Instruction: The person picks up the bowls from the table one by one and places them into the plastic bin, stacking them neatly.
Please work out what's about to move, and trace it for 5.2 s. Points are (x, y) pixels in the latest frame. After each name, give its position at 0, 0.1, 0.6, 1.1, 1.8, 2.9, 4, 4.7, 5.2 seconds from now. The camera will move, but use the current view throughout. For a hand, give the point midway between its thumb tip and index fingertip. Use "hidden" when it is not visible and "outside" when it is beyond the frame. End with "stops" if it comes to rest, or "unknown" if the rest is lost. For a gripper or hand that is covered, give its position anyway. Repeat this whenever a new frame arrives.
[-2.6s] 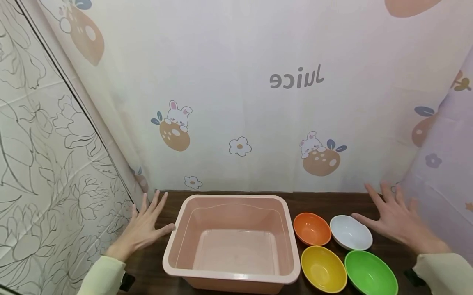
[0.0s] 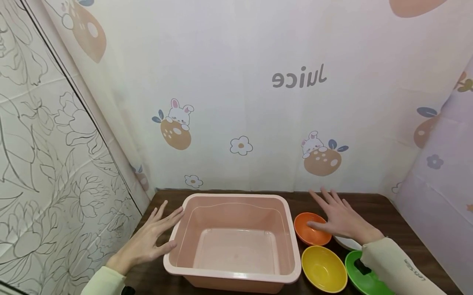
right hand: (317, 209) (316, 210) (310, 213) (306, 219) (303, 227) (305, 233) stops

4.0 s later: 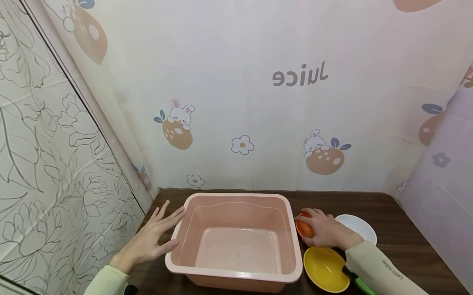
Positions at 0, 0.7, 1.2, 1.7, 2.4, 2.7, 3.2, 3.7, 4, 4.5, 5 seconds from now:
orange plastic bowl: (313, 228) (313, 228) (313, 227) (312, 226) (314, 222) (316, 220) (318, 216) (317, 212) (317, 205) (315, 193) (307, 187)
right hand: (307, 233) (306, 234) (307, 234) (307, 232) (308, 227) (310, 224) (311, 221) (311, 217) (311, 210) (309, 197) (300, 191)

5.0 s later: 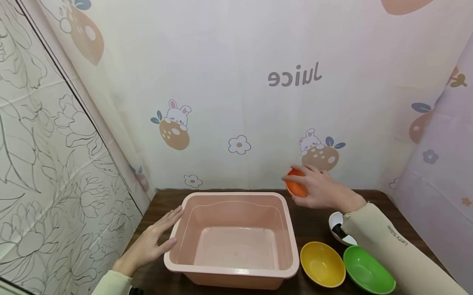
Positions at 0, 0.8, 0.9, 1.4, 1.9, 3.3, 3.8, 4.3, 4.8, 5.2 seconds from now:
orange plastic bowl: (303, 184) (283, 188) (281, 188) (268, 192) (257, 196) (228, 211) (221, 215) (220, 220) (216, 226) (214, 230)
right hand: (296, 189) (276, 194) (273, 195) (261, 200) (250, 205) (220, 220) (215, 225) (212, 232) (209, 239) (207, 242)

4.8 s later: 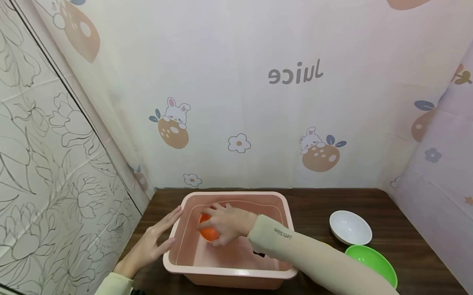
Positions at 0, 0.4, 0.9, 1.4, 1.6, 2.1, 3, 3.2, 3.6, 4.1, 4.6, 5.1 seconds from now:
orange plastic bowl: (216, 226) (214, 230) (212, 232) (214, 233) (214, 233) (215, 235) (217, 238) stops
right hand: (209, 239) (207, 242) (205, 245) (207, 245) (207, 245) (207, 247) (210, 252) (210, 252) (210, 251) (210, 251) (209, 246) (213, 234)

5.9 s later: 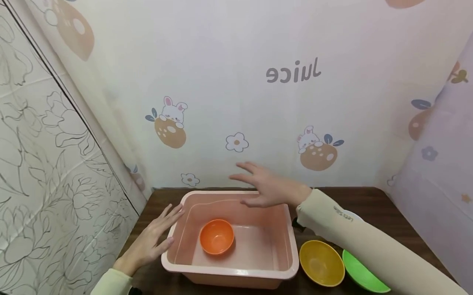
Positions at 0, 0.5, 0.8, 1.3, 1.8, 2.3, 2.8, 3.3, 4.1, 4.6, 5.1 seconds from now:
right hand: (242, 191) (279, 179) (295, 184) (321, 194) (324, 204) (320, 227) (312, 246) (311, 265) (311, 269) stops

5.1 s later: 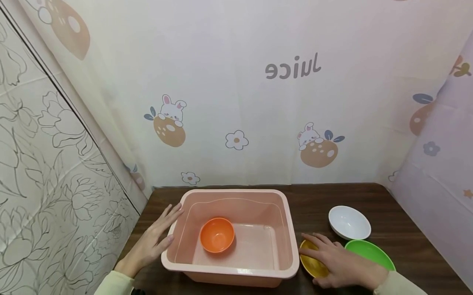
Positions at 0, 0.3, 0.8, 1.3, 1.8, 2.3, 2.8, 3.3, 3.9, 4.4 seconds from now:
yellow plastic bowl: (322, 259) (322, 257) (324, 243) (326, 228) (325, 209) (316, 199) (306, 193) (289, 190) (272, 191) (259, 194)
right hand: (311, 269) (312, 267) (314, 253) (315, 237) (314, 218) (306, 210) (296, 203) (280, 200) (263, 203) (250, 206)

